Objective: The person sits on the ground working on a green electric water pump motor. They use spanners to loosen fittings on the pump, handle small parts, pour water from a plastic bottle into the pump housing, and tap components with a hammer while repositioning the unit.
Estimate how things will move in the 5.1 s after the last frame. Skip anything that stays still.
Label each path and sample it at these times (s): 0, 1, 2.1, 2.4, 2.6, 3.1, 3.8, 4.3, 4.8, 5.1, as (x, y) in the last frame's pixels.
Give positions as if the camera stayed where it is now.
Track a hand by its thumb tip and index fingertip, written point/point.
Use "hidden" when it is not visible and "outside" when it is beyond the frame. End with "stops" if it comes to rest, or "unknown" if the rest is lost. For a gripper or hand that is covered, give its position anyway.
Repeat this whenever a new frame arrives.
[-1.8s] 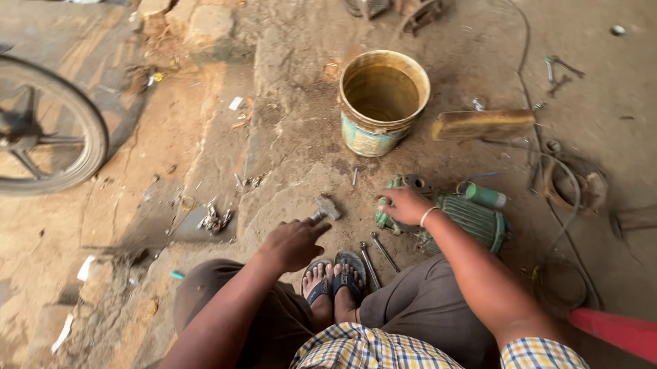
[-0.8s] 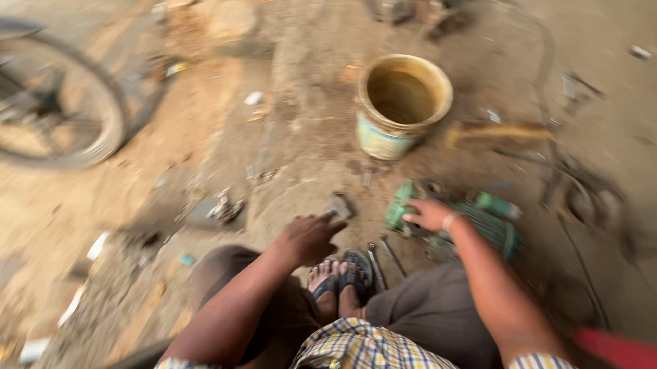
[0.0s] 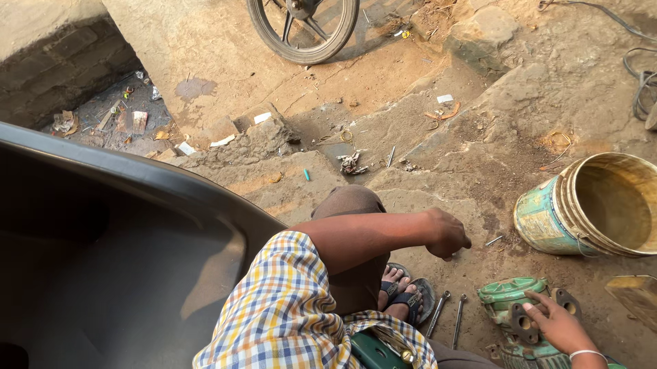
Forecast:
left hand: (448, 262)/(465, 247) (446, 262)/(467, 251) (425, 265)/(445, 252) (429, 271)/(453, 255) (426, 268)/(450, 251) (425, 274)/(451, 257) (425, 269)/(450, 254) (429, 268)/(457, 253) (429, 275)/(455, 259) (431, 279)/(456, 262)
right hand: (521, 303)/(522, 290) (523, 304)/(525, 294) outside outside outside/(593, 359) outside/(591, 366) outside/(581, 362) (592, 367)/(584, 360) (584, 345)/(588, 352) (512, 268)/(515, 264)

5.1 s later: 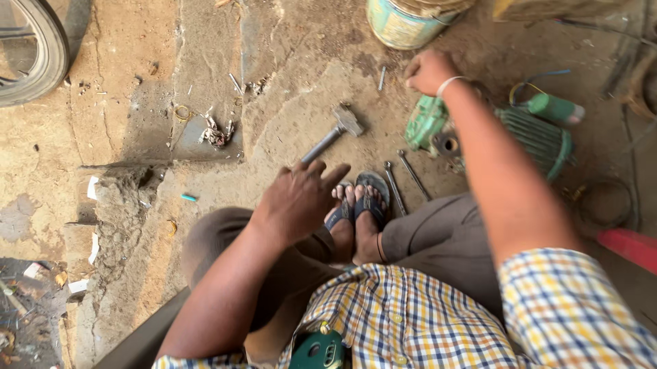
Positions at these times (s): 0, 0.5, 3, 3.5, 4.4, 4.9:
left hand: (338, 202)/(345, 163) (312, 168)/(320, 127) (446, 179)/(462, 146) (324, 198)/(332, 169) (342, 201)/(346, 174) (339, 197)/(340, 168)
right hand: (406, 84)/(405, 77) (387, 80)/(400, 64) outside (510, 129)/(537, 97) (507, 100)/(511, 91) (509, 102)/(513, 91)

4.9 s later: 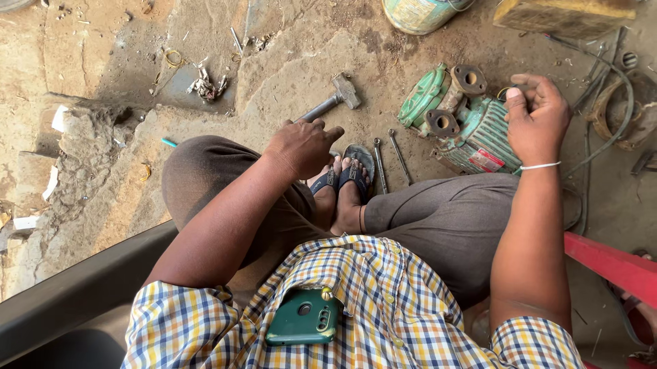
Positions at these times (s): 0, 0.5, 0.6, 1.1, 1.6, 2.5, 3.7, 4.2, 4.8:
clear plastic cut-bottle cup: hidden hidden hidden hidden hidden hidden (379, 45) outside outside
left hand: (333, 161)/(337, 133) (329, 158)/(337, 128) (330, 156)/(335, 127) (333, 152)/(340, 121) (332, 145)/(339, 118) (331, 96)/(337, 47) (367, 102)/(341, 14) (362, 69)/(361, 6) (343, 63)/(347, 14)
right hand: (511, 92)/(515, 82) (503, 92)/(507, 84) (503, 92)/(505, 86) (498, 87)/(501, 81) (497, 81)/(498, 75) (494, 76)/(496, 72) (406, 125)/(426, 40) outside outside

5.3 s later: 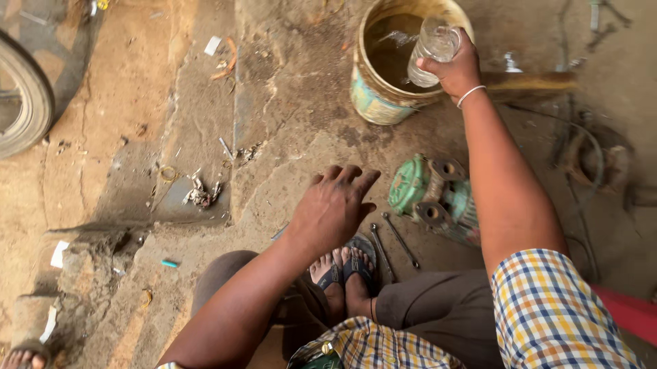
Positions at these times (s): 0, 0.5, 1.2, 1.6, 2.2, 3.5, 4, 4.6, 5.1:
clear plastic cut-bottle cup: (433, 51) (480, 196) (452, 222) (452, 221) (453, 219) (459, 220) stops
left hand: (371, 208)/(376, 167) (388, 216)/(387, 172) (372, 202)/(370, 167) (377, 210)/(374, 172) (376, 210)/(377, 174) (375, 215)/(379, 178) stops
right hand: (417, 63)/(437, 30) (467, 199)/(492, 176) (437, 231)/(461, 211) (439, 234)/(463, 212) (444, 232)/(465, 211) (453, 236)/(473, 211) (457, 236)/(473, 212) stops

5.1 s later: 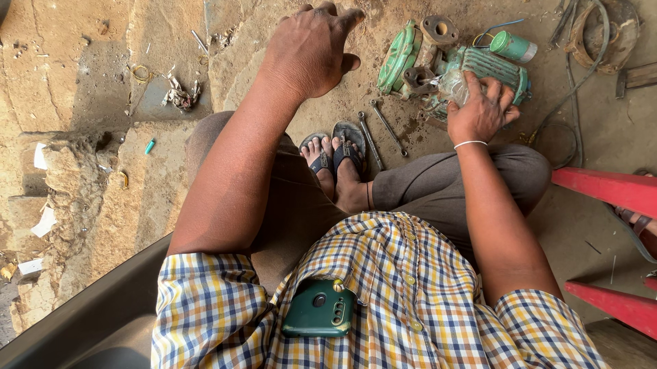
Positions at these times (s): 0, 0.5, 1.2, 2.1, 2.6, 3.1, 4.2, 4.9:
clear plastic cut-bottle cup: (452, 88) (452, 87) (444, 94) outside outside outside (436, 94) (442, 95)
left hand: (355, 61)/(358, 8) (357, 63)/(358, 10) (361, 78)/(366, 23) (298, 61)/(292, 9) (303, 58)/(300, 3) (331, 84)/(339, 26) (347, 102)/(353, 54) (351, 102)/(359, 53)
right hand: (450, 107)/(467, 75) (452, 105)/(466, 73) (452, 109)/(453, 83) unknown

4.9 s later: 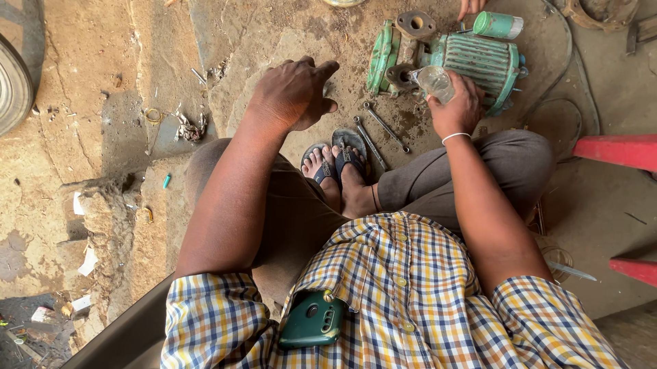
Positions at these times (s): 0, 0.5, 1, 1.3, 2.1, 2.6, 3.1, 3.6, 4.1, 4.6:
clear plastic cut-bottle cup: (434, 83) (439, 80) (442, 78) (442, 77) (439, 77) (439, 78) (436, 80) (436, 83) (462, 33) outside
left hand: (336, 109)/(335, 61) (337, 108)/(336, 63) (338, 106)/(337, 62) (339, 107)/(337, 60) (338, 109)/(336, 63) (339, 109)/(339, 64) (339, 111)/(338, 65) (342, 110)/(342, 65) (361, 133)/(360, 81) (346, 194)/(339, 147)
right hand: (428, 99)/(448, 71) (436, 100)/(453, 68) (441, 99)/(456, 67) (441, 99)/(456, 66) (440, 99)/(453, 66) (440, 99)/(452, 67) (437, 100)/(447, 70) (440, 100)/(440, 74) (449, 51)/(480, 17) outside

